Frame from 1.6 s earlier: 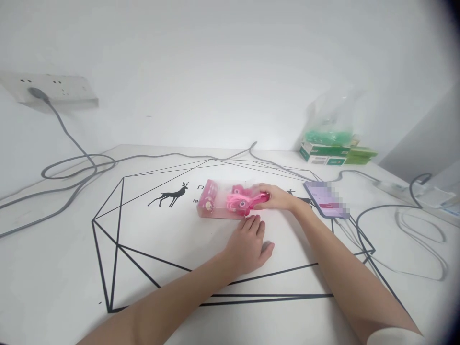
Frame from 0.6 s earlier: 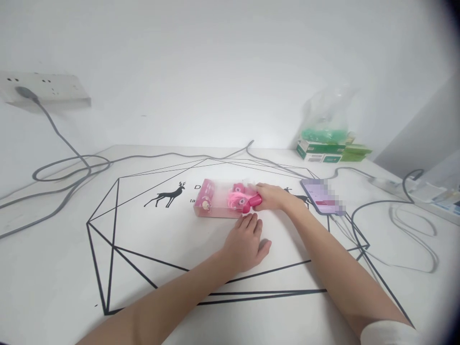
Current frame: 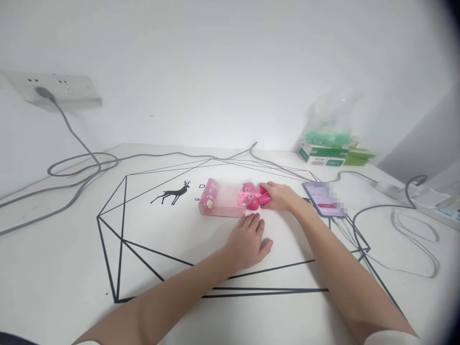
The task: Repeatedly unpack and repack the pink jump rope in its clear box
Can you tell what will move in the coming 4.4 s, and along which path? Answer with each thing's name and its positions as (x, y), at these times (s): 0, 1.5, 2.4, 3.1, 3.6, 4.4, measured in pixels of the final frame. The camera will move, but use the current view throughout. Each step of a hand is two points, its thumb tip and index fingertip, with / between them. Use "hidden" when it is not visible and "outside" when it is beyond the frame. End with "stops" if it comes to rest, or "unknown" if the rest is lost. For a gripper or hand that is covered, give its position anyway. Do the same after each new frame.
pink jump rope: (254, 196) (264, 173) (243, 176) (244, 178) (243, 186) (242, 192)
left hand: (270, 241)/(264, 222) (255, 184)/(243, 166) (239, 175)/(229, 159) (236, 174)/(232, 157) (236, 182)/(237, 161) (234, 183)/(235, 162)
right hand: (264, 206)/(259, 190) (272, 188)/(267, 165) (244, 185)/(244, 169) (253, 172)/(244, 180) (246, 189)/(239, 195) (245, 203)/(236, 201)

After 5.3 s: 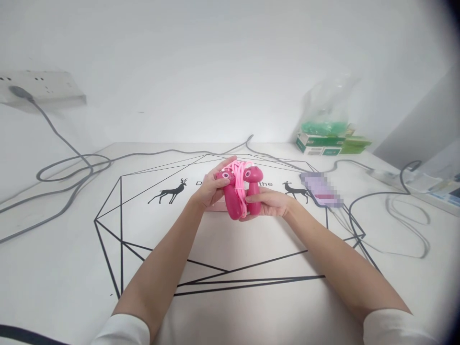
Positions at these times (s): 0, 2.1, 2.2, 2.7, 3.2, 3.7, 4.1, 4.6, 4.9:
pink jump rope: (240, 188) (246, 181) (246, 181) (246, 182) (250, 181) (256, 183) (267, 184) (269, 183) (272, 181)
right hand: (243, 200)/(233, 196) (257, 181)/(251, 173) (255, 175)/(251, 171) (262, 164)/(256, 170) (263, 163)/(263, 168) (268, 167)/(270, 169) (280, 171)/(282, 173) (284, 171)/(287, 173) (288, 169)/(291, 172)

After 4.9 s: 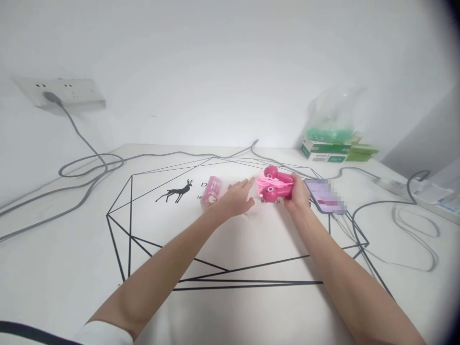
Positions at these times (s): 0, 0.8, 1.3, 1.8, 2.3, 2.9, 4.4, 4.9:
pink jump rope: (275, 185) (261, 191) (258, 197) (256, 196) (254, 195) (256, 197) hidden hidden
right hand: (291, 174)/(294, 177) (276, 175)/(278, 178) (268, 183)/(269, 183) unknown

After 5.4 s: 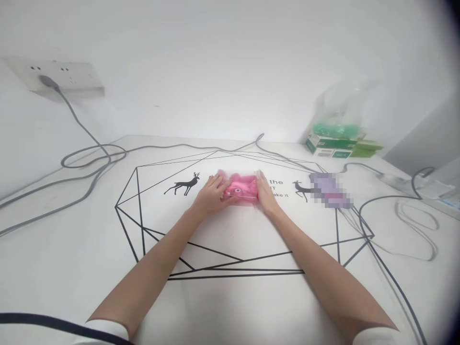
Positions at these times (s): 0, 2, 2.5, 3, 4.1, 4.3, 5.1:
left hand: (236, 198)/(233, 180) (236, 198)/(233, 182) (235, 198)/(233, 183) (235, 199)/(234, 182) (258, 195)/(259, 185) (257, 196)/(260, 187) (259, 192)/(262, 190)

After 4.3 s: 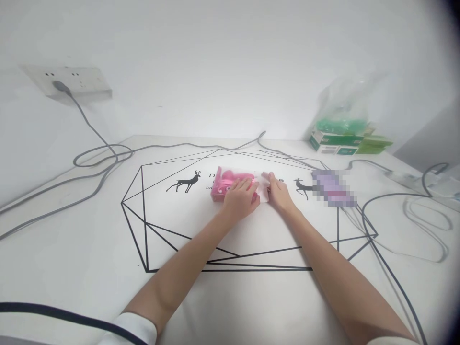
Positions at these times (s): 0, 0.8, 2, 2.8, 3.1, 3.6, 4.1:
left hand: (255, 194)/(258, 184) (257, 189)/(261, 187) (256, 186)/(258, 166) (259, 191)/(260, 182) (257, 187)/(258, 181) (228, 184)/(229, 175) (232, 185)/(234, 179)
right hand: (270, 173)/(262, 175) (266, 178)/(266, 171) (258, 187)/(262, 172) (264, 186)/(267, 171) (264, 177)/(265, 171) (251, 176)/(255, 165) (248, 182)/(252, 168)

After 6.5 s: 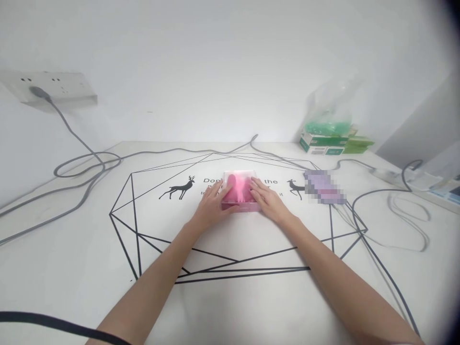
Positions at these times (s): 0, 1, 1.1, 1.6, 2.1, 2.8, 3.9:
left hand: (237, 207)/(232, 184) (215, 197)/(213, 188) (215, 198)/(214, 189) (215, 199)/(215, 191) (235, 195)/(238, 189) (231, 201)/(235, 195) (240, 210)/(246, 199)
right hand: (252, 193)/(246, 183) (263, 196)/(262, 188) (263, 196)/(262, 189) (263, 196)/(262, 188) (257, 191)/(252, 183) (252, 196)/(248, 191) (254, 189)/(250, 184)

